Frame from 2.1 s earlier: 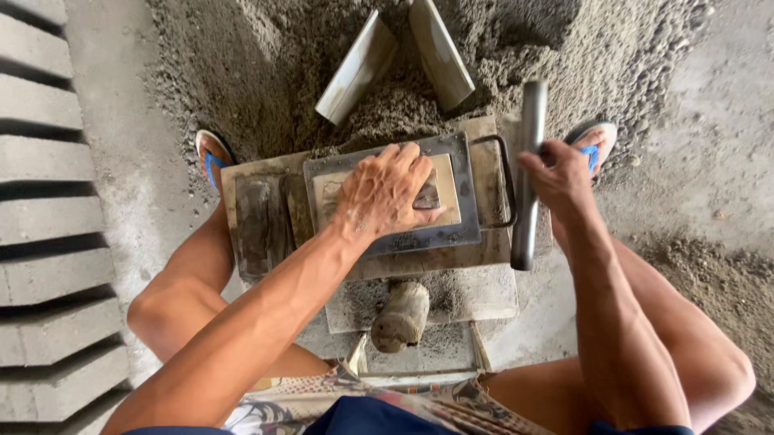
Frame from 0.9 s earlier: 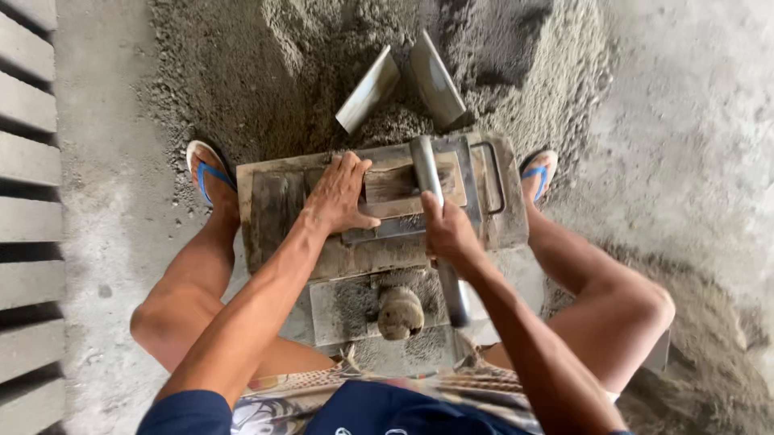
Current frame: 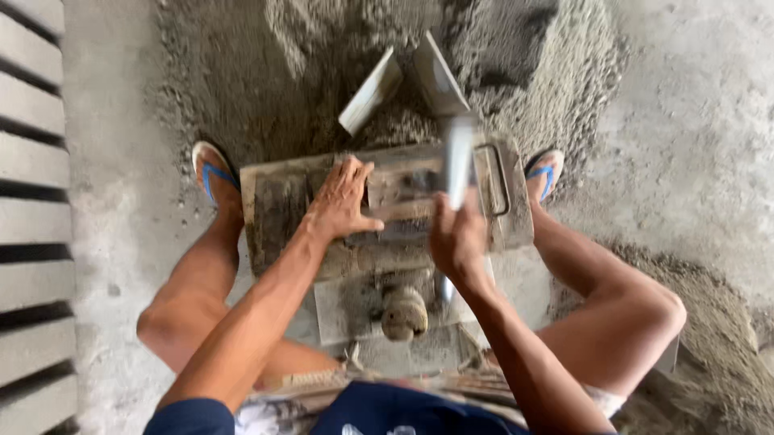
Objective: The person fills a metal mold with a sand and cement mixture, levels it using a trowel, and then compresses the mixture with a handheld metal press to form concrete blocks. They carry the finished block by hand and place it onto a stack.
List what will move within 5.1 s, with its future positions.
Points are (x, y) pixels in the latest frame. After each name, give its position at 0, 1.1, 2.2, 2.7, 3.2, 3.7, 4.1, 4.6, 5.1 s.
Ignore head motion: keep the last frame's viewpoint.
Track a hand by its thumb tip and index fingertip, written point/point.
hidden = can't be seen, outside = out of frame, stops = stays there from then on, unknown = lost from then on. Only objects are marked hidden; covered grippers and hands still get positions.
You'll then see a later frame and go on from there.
steel pipe: (453, 205) (439, 254) (487, 199) stops
light wooden press plate with handle: (399, 193) (405, 195) (342, 176) (186, 360) hidden hidden hidden hidden hidden
flat metal trowel: (669, 356) (669, 356) (669, 356) (669, 356) (669, 356) (669, 356) (669, 356) (673, 363) (583, 366)
left hand: (382, 236)/(369, 176) (379, 238)/(369, 175) (368, 196)/(359, 156) (223, 342)/(187, 331) (162, 259)/(143, 249) (422, 188)/(431, 158) (491, 159)/(502, 139) (739, 326)/(704, 311) (732, 361)/(699, 344)
right hand: (451, 191)/(448, 209) (437, 223)/(429, 247) (398, 183)/(385, 146) (211, 344)/(184, 329) (158, 284)/(129, 273) (423, 204)/(446, 171) (509, 155)/(520, 132) (636, 348)/(635, 355) (563, 357)/(549, 374)

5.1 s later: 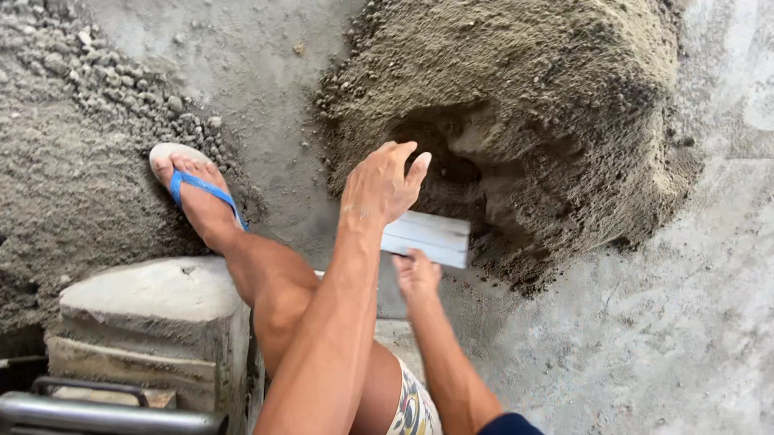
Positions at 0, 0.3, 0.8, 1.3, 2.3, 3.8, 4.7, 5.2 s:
flat metal trowel: (426, 238) (445, 205) (449, 168) outside outside outside outside outside
left hand: (428, 160)/(414, 152) (425, 157)/(412, 150) (308, 146)/(313, 120) outside outside outside outside outside
right hand: (412, 248)/(433, 254) (426, 188)/(438, 196) (433, 184)/(455, 183) (103, 415)/(102, 397) outside outside outside/(15, 419) outside

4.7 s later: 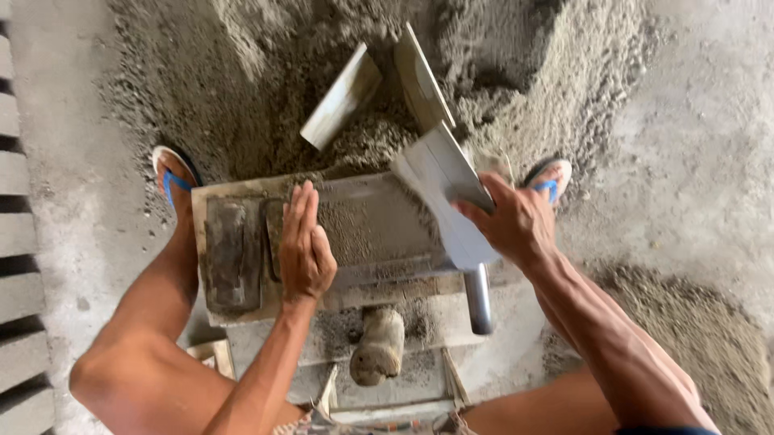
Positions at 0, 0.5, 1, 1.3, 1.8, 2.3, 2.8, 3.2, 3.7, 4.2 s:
steel pipe: (475, 273) (475, 273) (475, 273) (475, 273) (475, 273) (475, 273) (475, 273) (475, 273) (451, 252) (454, 252)
flat metal trowel: (447, 196) (443, 224) (444, 258) (476, 245) (696, 305) hidden hidden hidden hidden hidden
dark metal press plate with handle: (233, 254) (233, 254) (233, 254) (233, 254) (233, 254) (233, 254) (233, 254) (223, 256) (328, 244) (366, 237)
left hand: (317, 230)/(318, 193) (306, 231)/(308, 194) (408, 238)/(429, 196) (332, 255)/(346, 210) (675, 300)/(696, 286) (628, 300)/(632, 283) (296, 242)/(297, 222) (241, 248)/(205, 260) (337, 269)/(314, 236) (385, 263)/(368, 227)
right hand: (466, 197)/(485, 181) (432, 240)/(465, 230) (439, 271)/(475, 254) (476, 261)/(519, 231) (718, 349)/(754, 317) (672, 352)/(695, 342) (376, 266)/(356, 235) (360, 264)/(352, 241) (475, 258)/(468, 262) (478, 251)/(472, 248)

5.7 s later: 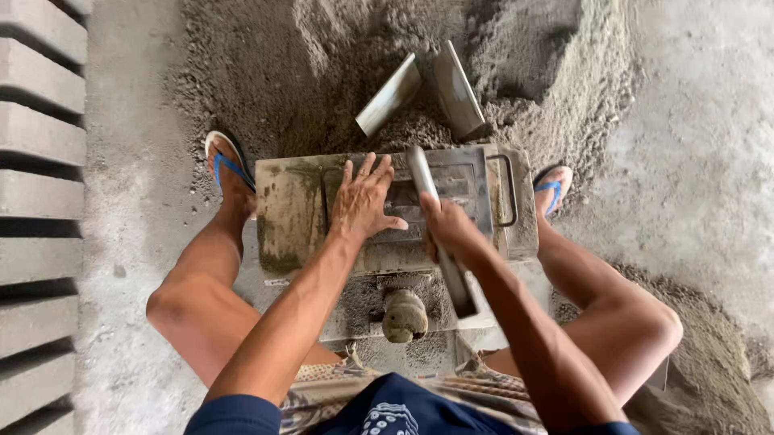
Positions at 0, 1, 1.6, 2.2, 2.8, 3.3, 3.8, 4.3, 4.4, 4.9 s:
steel pipe: (440, 232) (435, 226) (446, 235) (445, 243) (443, 248) (523, 229) (513, 199) stops
rectangular metal mold with handles: (417, 197) (417, 197) (417, 197) (417, 197) (417, 197) (417, 197) (416, 201) (428, 236) (423, 197) (416, 300)
dark metal press plate with handle: (417, 197) (415, 202) (419, 199) (424, 200) (423, 206) (423, 203) (416, 202) (429, 234) (424, 198) (414, 304)
left hand: (409, 248)/(392, 189) (409, 242)/(390, 185) (412, 245)/(391, 186) (412, 241)/(391, 182) (409, 243)/(389, 185) (343, 172)/(333, 173) (334, 174)/(332, 195) (335, 238)/(339, 257) (335, 203)/(326, 220) (355, 220)/(348, 223)
right hand: (428, 210)/(424, 238) (420, 209)/(425, 232) (438, 212)/(433, 237) (427, 220)/(431, 246) (430, 222)/(431, 250) (511, 207)/(506, 237) (515, 197)/(523, 189) (475, 170)/(475, 172) (470, 140)/(467, 141) (512, 300)/(503, 302)

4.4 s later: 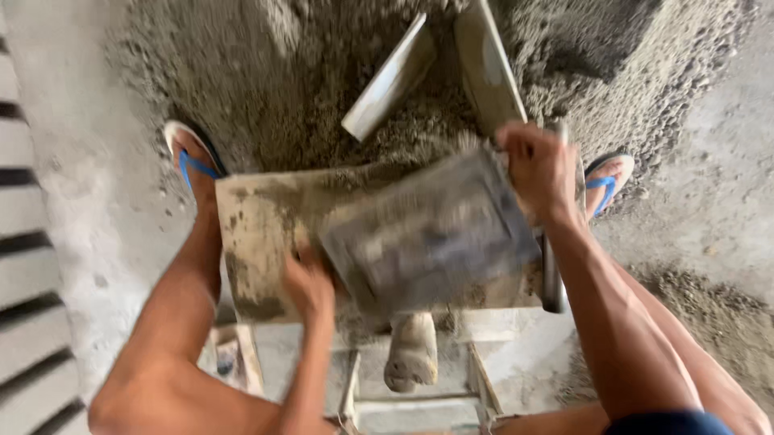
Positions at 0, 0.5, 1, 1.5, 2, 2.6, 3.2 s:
rectangular metal mold with handles: (429, 236) (414, 371) (430, 383) (412, 333) stops
dark metal press plate with handle: (429, 242) (411, 383) (433, 404) (415, 407) (434, 413) (378, 365) (231, 284)
molded concrete block: hidden hidden (433, 371) (417, 376) stops
left hand: (309, 246)/(303, 252) (336, 270)/(331, 256) (328, 348)/(327, 363) (335, 324)/(337, 331) outside/(442, 425) (387, 384)/(361, 346) (282, 272)/(232, 267)
right hand: (502, 150)/(498, 151) (538, 376)/(525, 373) (541, 341)/(529, 351) (489, 317)/(492, 316) outside (418, 415)/(422, 364) (314, 279)/(294, 239)

